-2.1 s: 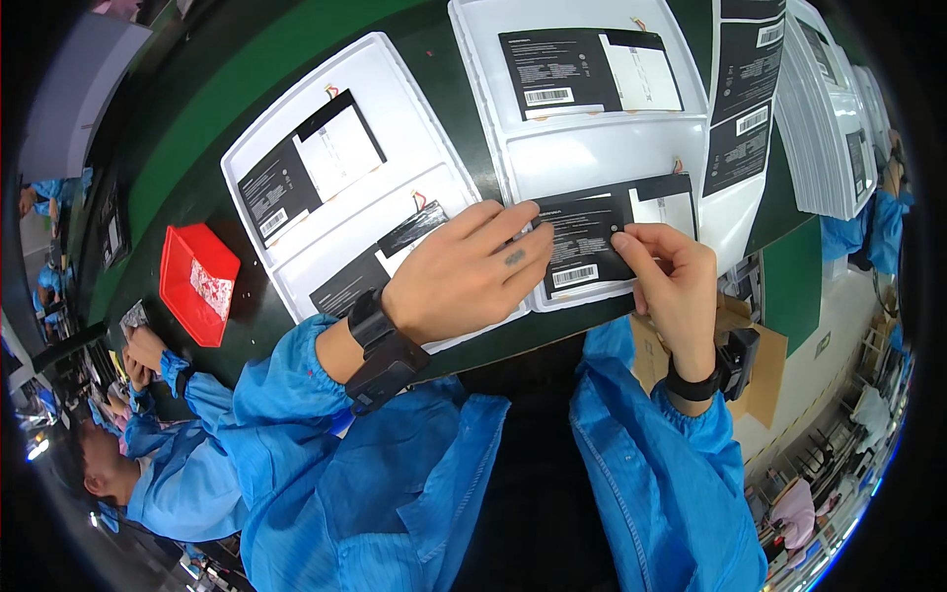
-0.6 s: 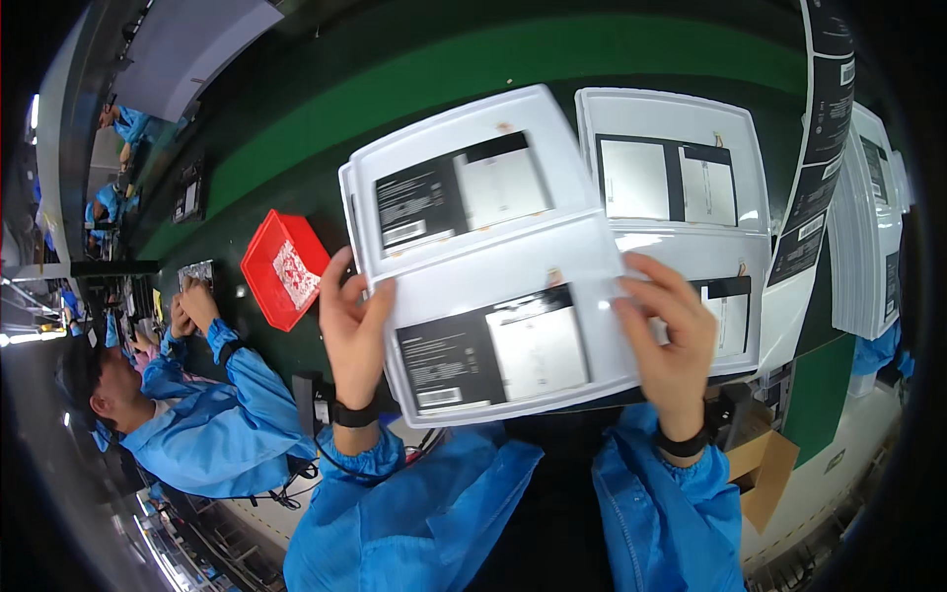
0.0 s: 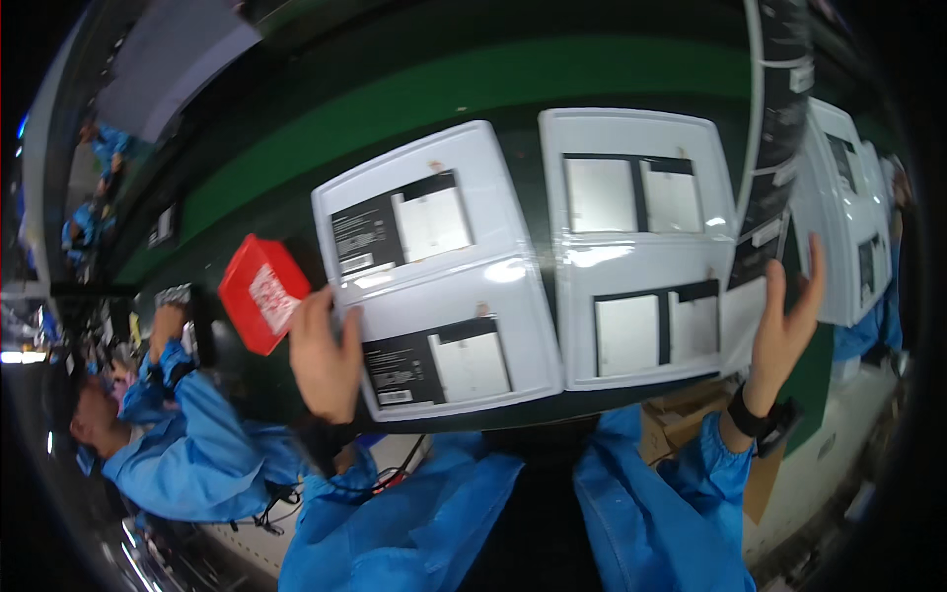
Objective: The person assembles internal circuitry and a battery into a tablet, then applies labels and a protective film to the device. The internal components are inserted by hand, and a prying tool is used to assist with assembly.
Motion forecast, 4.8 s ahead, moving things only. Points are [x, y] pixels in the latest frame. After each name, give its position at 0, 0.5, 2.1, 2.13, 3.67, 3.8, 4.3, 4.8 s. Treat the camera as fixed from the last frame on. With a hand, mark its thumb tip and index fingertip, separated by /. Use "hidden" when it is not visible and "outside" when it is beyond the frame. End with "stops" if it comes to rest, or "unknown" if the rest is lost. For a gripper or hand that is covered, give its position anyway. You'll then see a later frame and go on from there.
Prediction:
long backing strip of black labels: [772, 185] [745, 238] [751, 124] [751, 124] [751, 124] [751, 124] [751, 124] [741, 191]
black barcode label: hidden [707, 352] [619, 347] [603, 328] [597, 188] stops
left hand: [348, 313]/[329, 290] [725, 348]/[734, 333] [571, 432]/[601, 364] [573, 408]/[597, 350] [519, 188]/[535, 166] [519, 190]/[539, 166] [530, 204]/[568, 187] [640, 270]/[618, 176]
right hand: [771, 264]/[798, 235] [706, 386]/[713, 378] [705, 396]/[716, 392] [669, 381]/[683, 371] [634, 180]/[634, 186] [631, 180]/[633, 184] [630, 182]/[637, 184] [756, 288]/[762, 274]

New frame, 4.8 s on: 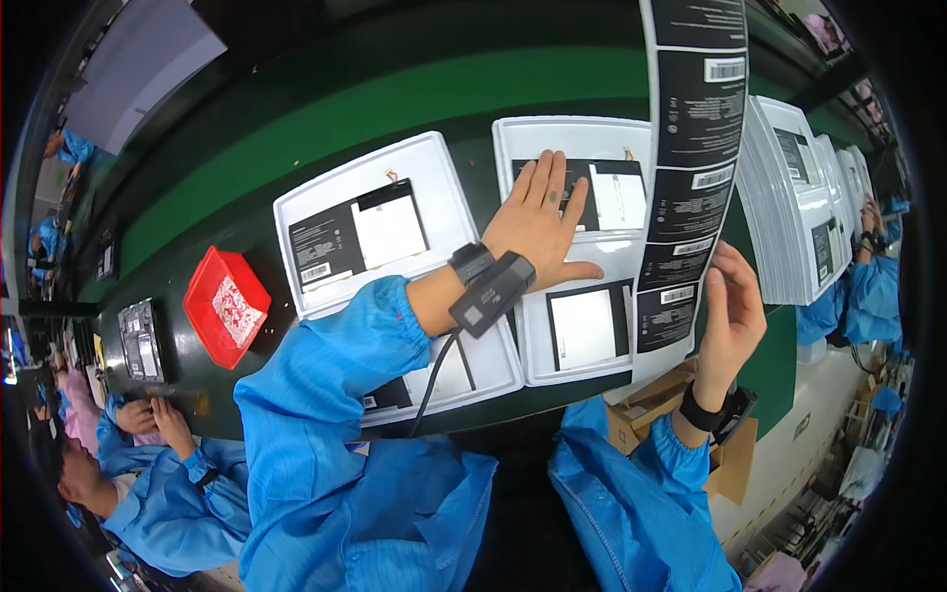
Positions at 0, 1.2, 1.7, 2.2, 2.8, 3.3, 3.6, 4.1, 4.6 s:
white plastic tray with two batteries: [584, 246] [584, 246] [584, 246] [584, 246] [584, 246] [584, 246] [584, 246] [599, 242] [557, 219]
long backing strip of black labels: [691, 185] [653, 210] [685, 207] [685, 207] [685, 207] [685, 207] [759, 199] [726, 174] [723, 151]
black barcode label: [666, 315] [660, 330] [628, 327] [546, 364] [582, 323] [580, 319] [582, 318] [376, 388] [376, 388]
left hand: [597, 268]/[573, 181] [653, 260]/[663, 253] [596, 398]/[615, 340] [526, 378]/[529, 366] [513, 333]/[533, 313] [532, 341]/[555, 320] [565, 360]/[583, 316] [535, 292]/[506, 275] [462, 251]/[441, 264]
right hand: [713, 276]/[718, 263] [701, 315]/[706, 310] [683, 365]/[691, 356] [572, 369]/[574, 356] [622, 323]/[618, 324] [623, 330]/[625, 321] [693, 305]/[712, 284] [702, 277]/[708, 273] [697, 269]/[703, 246]

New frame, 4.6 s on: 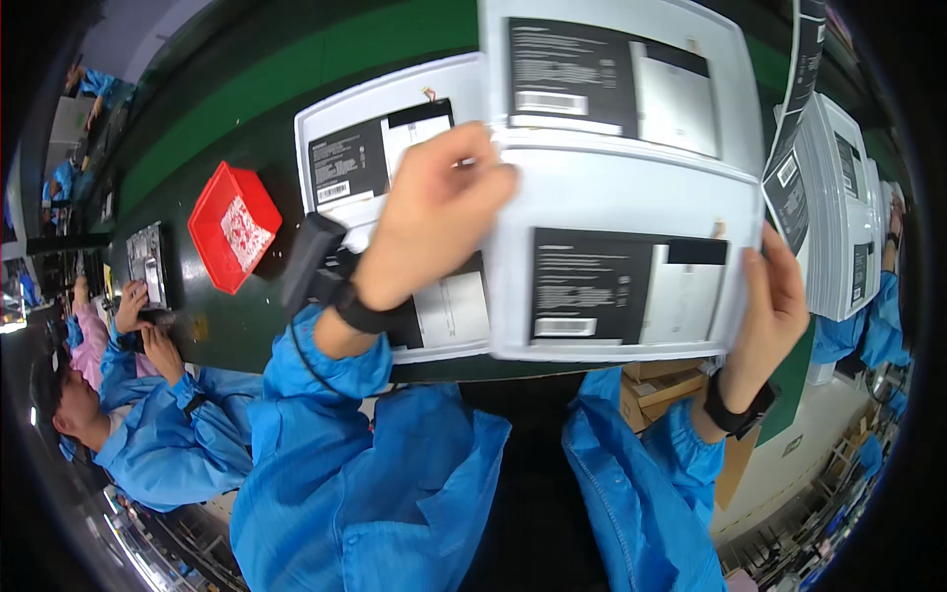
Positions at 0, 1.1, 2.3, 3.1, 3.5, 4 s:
white plastic tray with two batteries: [624, 163] [426, 208] stops
long backing strip of black labels: [796, 141] [768, 183] [732, 207] [771, 131] stops
black barcode label: hidden [723, 279] [709, 341] [572, 260] [594, 163] [618, 138]
left hand: [510, 181]/[484, 191] [619, 286]/[632, 178] [720, 290]/[726, 294] [553, 274]/[548, 286] [540, 183]/[544, 144] [539, 119]/[566, 96]
right hand: [752, 256]/[761, 233] [740, 294]/[756, 282] [745, 360]/[754, 363] [624, 266]/[651, 231] [622, 160]/[625, 162] [645, 138]/[646, 143]

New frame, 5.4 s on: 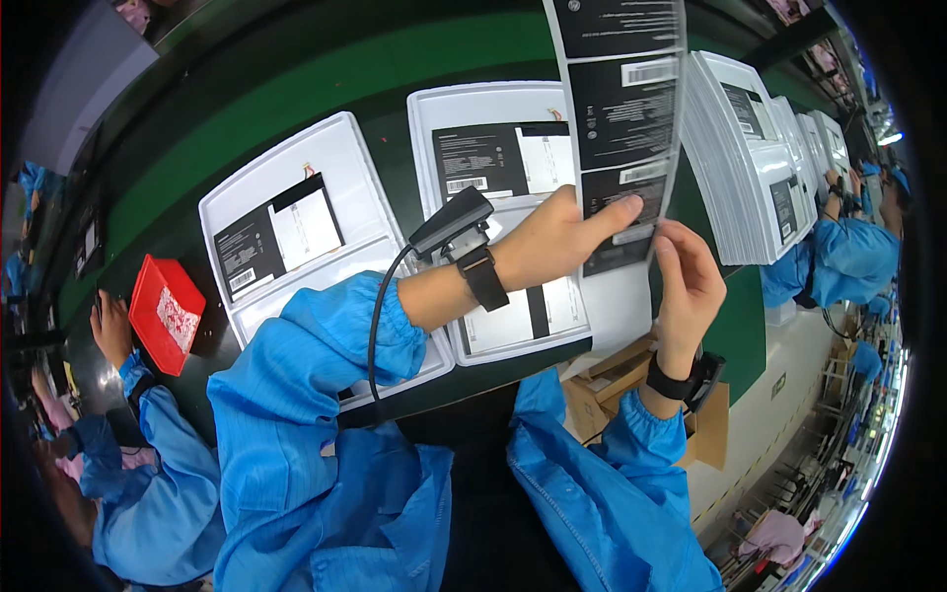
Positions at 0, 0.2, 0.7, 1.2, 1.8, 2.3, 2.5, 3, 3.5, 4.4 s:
white plastic tray with two batteries: [503, 215] [503, 215] [503, 215] [503, 215] [503, 215] [503, 215] [503, 215] [503, 215] [532, 208] [475, 213]
long backing strip of black labels: [624, 155] [614, 158] [590, 157] [591, 163] [591, 163] [591, 163] [591, 163] [591, 163] [711, 153] [672, 102]
black barcode label: [618, 249] [617, 269] [628, 287] [521, 263] [528, 310] [507, 307] [505, 307] [496, 295] [505, 306] [505, 306]
left hand: [638, 217]/[642, 209] [624, 204]/[636, 195] [598, 188]/[596, 219] [489, 321]/[482, 339] [432, 342]/[424, 336] [426, 329]/[445, 304] [440, 334]/[462, 310] [528, 377]/[537, 310] [458, 238]/[420, 242] [366, 239]/[342, 248]
right hand: [658, 245]/[664, 229] [656, 247]/[664, 235] [693, 278]/[701, 275] [589, 334]/[604, 300] [558, 304]/[555, 305] [539, 303]/[539, 300] [540, 304]/[539, 300] [573, 294]/[578, 263] [633, 225]/[640, 221] [623, 225]/[626, 200]

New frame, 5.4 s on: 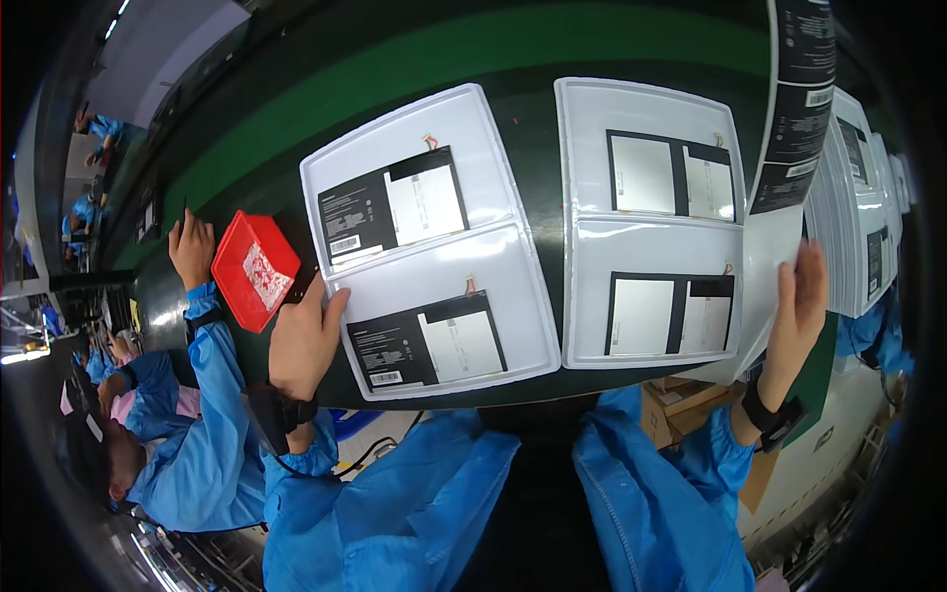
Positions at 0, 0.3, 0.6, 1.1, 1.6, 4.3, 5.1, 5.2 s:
long backing strip of black labels: [789, 170] [652, 202] [676, 196] [709, 201] [741, 182] [786, 150] [786, 150] [749, 156]
black barcode label: [784, 185] [784, 185] [784, 185] [688, 244] [740, 289] [639, 167] stops
left hand: [339, 295]/[327, 279] [533, 291]/[527, 191] [707, 141]/[710, 136] [742, 178]/[750, 166] [746, 189]/[747, 187] [577, 166]/[607, 148] [673, 266]/[679, 179] [676, 262]/[677, 171]
right hand: [792, 266]/[809, 244] [759, 307]/[771, 274] [702, 274]/[722, 231] [759, 230]/[772, 215] [826, 298]/[836, 293] [668, 168]/[670, 168] [776, 270]/[794, 249] [748, 251]/[771, 225]

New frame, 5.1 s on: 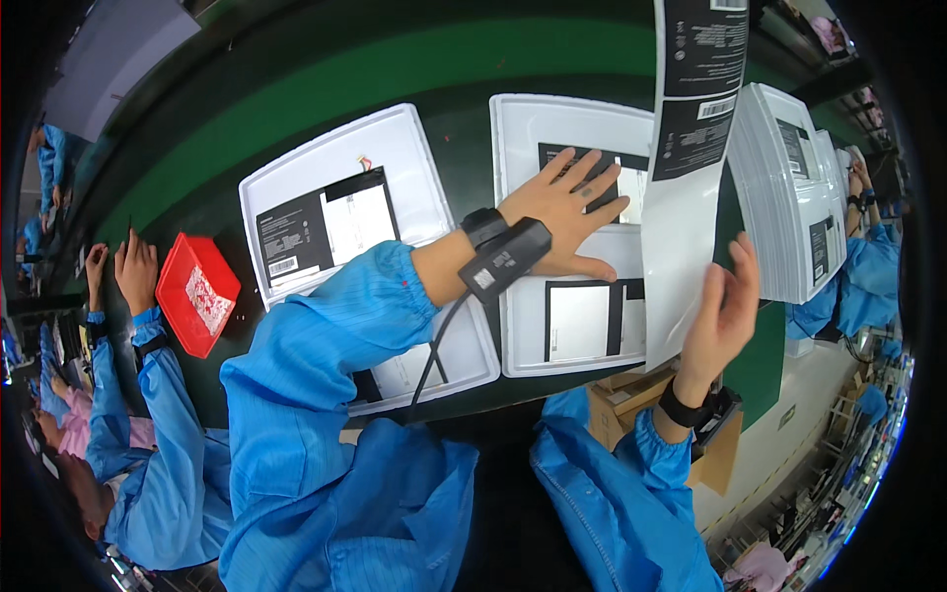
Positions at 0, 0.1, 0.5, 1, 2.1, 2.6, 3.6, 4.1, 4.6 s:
long backing strip of black labels: [688, 170] [686, 167] [681, 144] [680, 135] [718, 229] stops
black barcode label: [692, 136] [692, 136] [675, 171] [661, 172] [544, 325] [543, 338] [585, 320] [587, 320] [586, 312]
left hand: [611, 275]/[615, 192] [613, 271]/[613, 185] [693, 190]/[674, 101] [704, 81]/[713, 93] [534, 336]/[532, 335] [501, 356]/[501, 344] [517, 330]/[547, 313] [528, 342]/[552, 320] [574, 429]/[617, 360]
right hand: [714, 271]/[732, 250] [685, 256]/[708, 230] [703, 216]/[724, 185] [732, 151]/[740, 136] [607, 339]/[614, 319] [584, 335]/[582, 333] [621, 323]/[618, 323] [657, 319]/[656, 312] [682, 303]/[689, 295]

